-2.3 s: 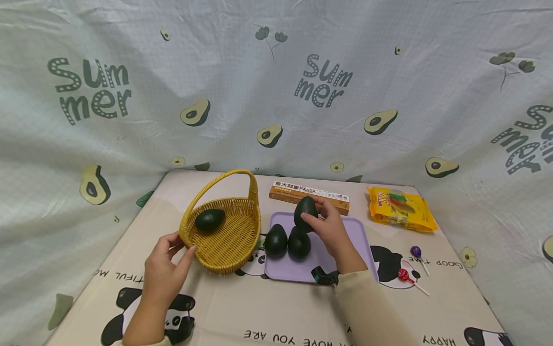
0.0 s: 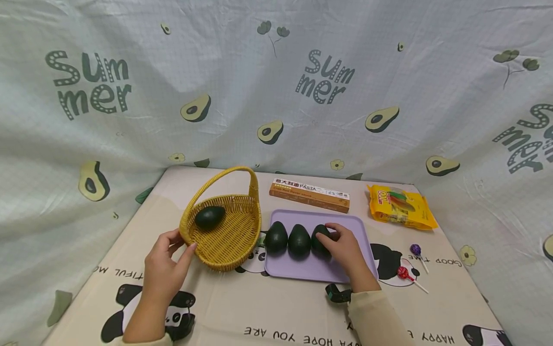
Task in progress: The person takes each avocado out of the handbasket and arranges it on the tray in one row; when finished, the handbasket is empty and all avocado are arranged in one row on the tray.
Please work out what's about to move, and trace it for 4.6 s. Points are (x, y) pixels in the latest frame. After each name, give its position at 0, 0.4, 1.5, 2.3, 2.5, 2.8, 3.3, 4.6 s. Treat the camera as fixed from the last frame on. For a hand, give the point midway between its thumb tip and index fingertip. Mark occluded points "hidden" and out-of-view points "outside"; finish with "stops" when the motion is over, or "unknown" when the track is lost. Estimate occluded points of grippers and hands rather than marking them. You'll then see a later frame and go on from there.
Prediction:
right hand: (317, 228) (319, 228) (320, 216) (292, 207) (285, 207) (273, 206) (257, 203) (231, 201)

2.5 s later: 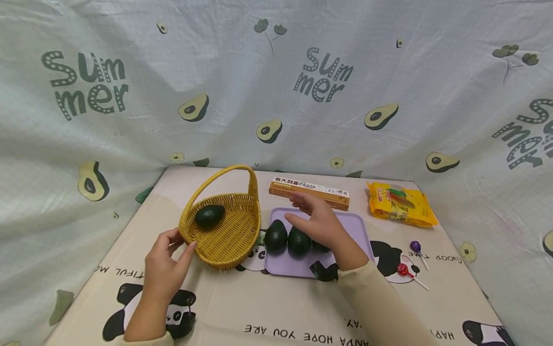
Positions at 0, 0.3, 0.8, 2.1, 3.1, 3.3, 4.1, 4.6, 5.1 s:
dark green avocado: (209, 215) (209, 215) (209, 215) (209, 215) (209, 215) (209, 215) (203, 222) (201, 229) (202, 230)
right hand: (284, 205) (272, 205) (256, 202) (230, 200) (214, 208) (212, 212) (203, 210) (191, 224) (194, 226)

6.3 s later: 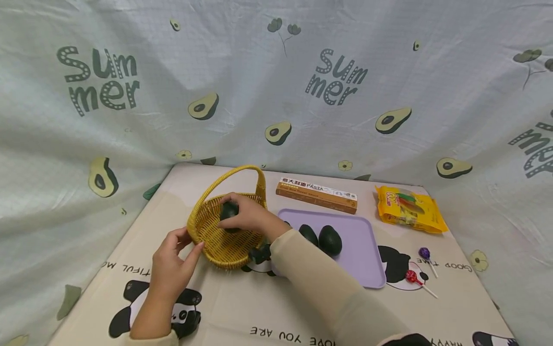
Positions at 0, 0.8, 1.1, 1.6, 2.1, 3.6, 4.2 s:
dark green avocado: (230, 215) (257, 214) (269, 218) (287, 223) (303, 223) (353, 232) (352, 241)
right hand: (215, 214) (244, 209) (256, 211) (274, 217) (294, 215) (349, 224) (348, 232)

